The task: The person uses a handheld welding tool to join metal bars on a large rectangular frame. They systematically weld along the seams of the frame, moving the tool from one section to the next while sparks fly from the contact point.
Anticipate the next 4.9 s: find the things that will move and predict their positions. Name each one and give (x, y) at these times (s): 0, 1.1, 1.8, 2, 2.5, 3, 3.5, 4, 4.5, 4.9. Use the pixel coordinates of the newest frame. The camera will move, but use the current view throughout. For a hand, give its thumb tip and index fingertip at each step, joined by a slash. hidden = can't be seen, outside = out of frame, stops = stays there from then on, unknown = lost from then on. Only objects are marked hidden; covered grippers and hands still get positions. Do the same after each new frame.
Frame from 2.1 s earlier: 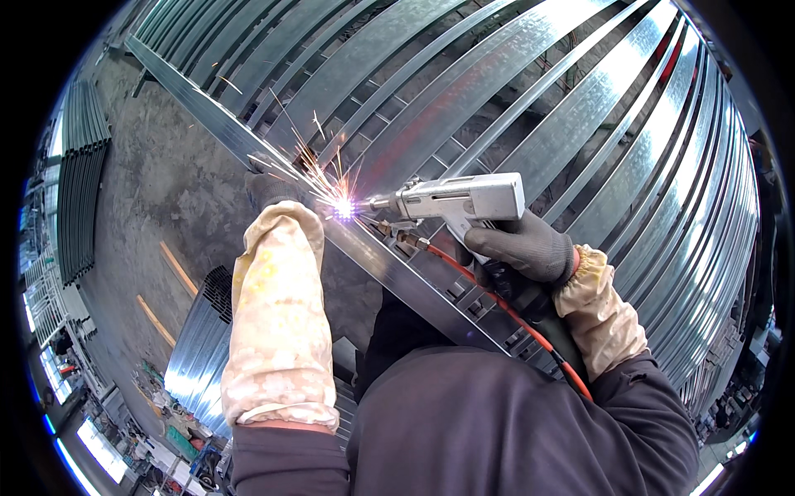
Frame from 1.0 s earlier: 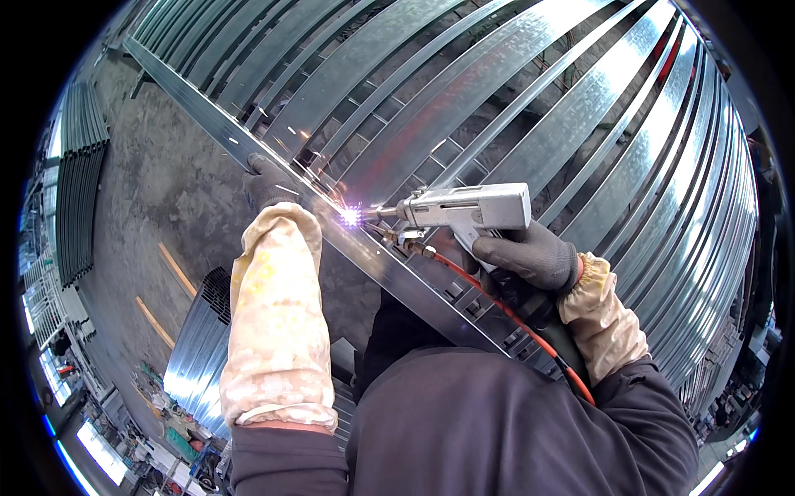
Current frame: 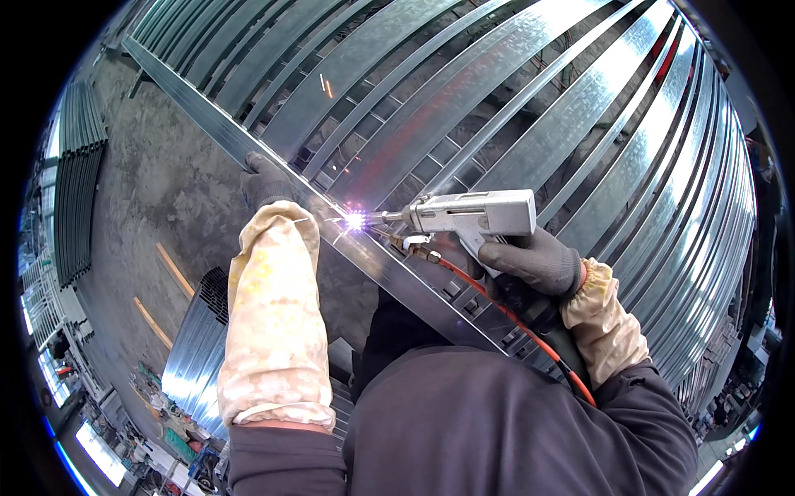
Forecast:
silver handheld laser welding gun: (472, 216) (482, 229) (467, 220) (466, 219) (466, 219) (468, 220) (468, 222) (471, 224) stops
left hand: (250, 155)/(256, 176) (251, 150)/(261, 169) (412, 269)/(430, 261) (408, 253)/(432, 251) (410, 248)/(433, 252) (411, 249)/(432, 259) (413, 248)/(436, 267) (421, 260)/(437, 262) stops
right hand: (482, 251)/(467, 234) (493, 265)/(469, 242) (477, 265)/(456, 225) (474, 265)/(454, 225) (472, 260)/(453, 226) (472, 262)/(455, 227) (474, 264)/(457, 235) (476, 266)/(459, 236) stops

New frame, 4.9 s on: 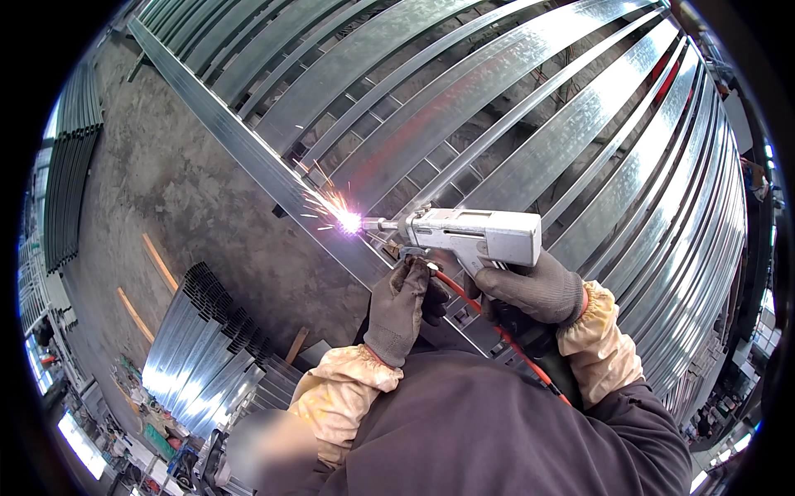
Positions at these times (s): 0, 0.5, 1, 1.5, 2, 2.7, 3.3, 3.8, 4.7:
silver handheld laser welding gun: (473, 236) (476, 237) (476, 239) (491, 245) (491, 249) (489, 250) (490, 253) (492, 256) (502, 271)
left hand: (413, 261)/(434, 275) (415, 263)/(432, 279) (414, 265)/(431, 280) (433, 273)/(447, 283) (435, 279)/(449, 292) (435, 282)/(448, 291) (436, 283)/(449, 294) (437, 285)/(450, 297) (450, 300)/(459, 312)
right hand: (480, 278)/(462, 247) (483, 279)/(465, 260) (484, 283)/(467, 265) (502, 287)/(484, 254) (506, 290)/(485, 272) (505, 288)/(485, 273) (506, 293)/(486, 275) (508, 295)/(487, 278) (520, 310)/(497, 283)

